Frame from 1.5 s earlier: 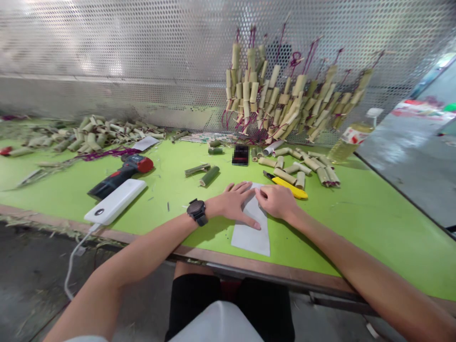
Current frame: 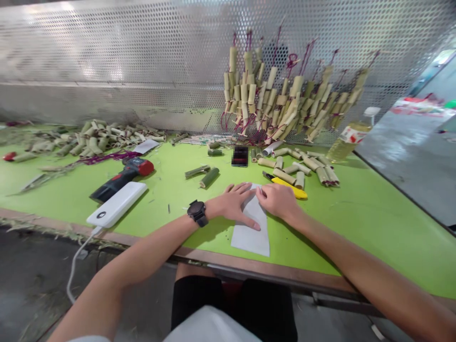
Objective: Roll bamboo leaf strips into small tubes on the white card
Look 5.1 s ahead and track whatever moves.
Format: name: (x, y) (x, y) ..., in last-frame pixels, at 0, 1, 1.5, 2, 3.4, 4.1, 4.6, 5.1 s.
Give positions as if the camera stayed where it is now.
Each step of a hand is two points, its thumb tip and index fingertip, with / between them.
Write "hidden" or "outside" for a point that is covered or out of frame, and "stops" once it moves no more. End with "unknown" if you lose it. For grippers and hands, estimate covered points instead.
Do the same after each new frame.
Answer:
right hand: (257, 189)/(262, 200) (257, 190)/(262, 199) (260, 188)/(265, 199) (258, 187)/(263, 199) (253, 195)/(257, 205) (254, 195)/(258, 206) (251, 198)/(256, 209) (253, 194)/(260, 207)

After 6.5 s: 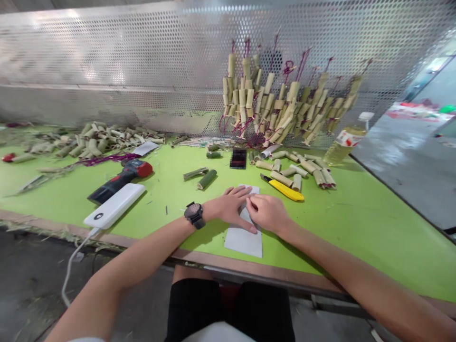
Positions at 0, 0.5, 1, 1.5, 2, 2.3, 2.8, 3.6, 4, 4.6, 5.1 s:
right hand: (250, 199)/(252, 209) (255, 191)/(260, 202) (250, 200)/(253, 211) (253, 193)/(257, 203) (252, 196)/(256, 206) stops

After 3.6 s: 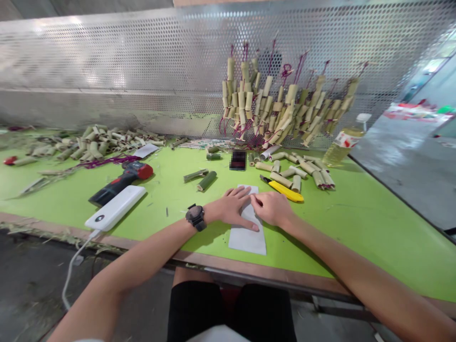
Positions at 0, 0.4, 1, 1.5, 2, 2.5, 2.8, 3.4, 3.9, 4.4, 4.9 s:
right hand: (253, 197)/(258, 210) (253, 197)/(259, 210) (253, 197)/(259, 210) (253, 197)/(258, 210) (253, 197)/(259, 210) (253, 197)/(259, 211) (254, 195)/(259, 207) (250, 198)/(256, 210) (255, 193)/(261, 204) (258, 191)/(264, 202) (255, 195)/(260, 207)

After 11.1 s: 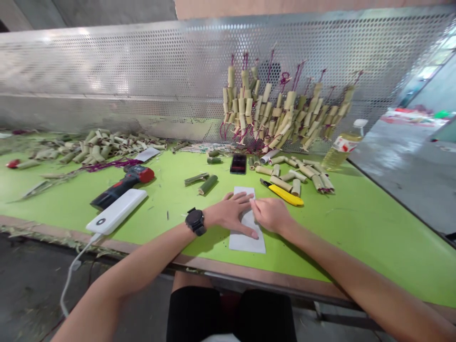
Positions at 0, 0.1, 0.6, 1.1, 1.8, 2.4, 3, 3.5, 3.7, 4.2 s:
left hand: (258, 238)/(260, 201) (258, 239)/(259, 203) (259, 238)/(260, 200) (264, 235)/(262, 211) (266, 210)/(260, 214) (262, 235)/(255, 195) (264, 239)/(253, 192) (258, 237)/(253, 193) stops
right hand: (250, 200)/(254, 213) (248, 203)/(251, 215) (252, 198)/(257, 209) (259, 185)/(263, 208) (254, 187)/(259, 211) (255, 197)/(260, 209) (252, 194)/(255, 202) (248, 198)/(252, 206) (249, 203)/(254, 211) (252, 197)/(257, 206)

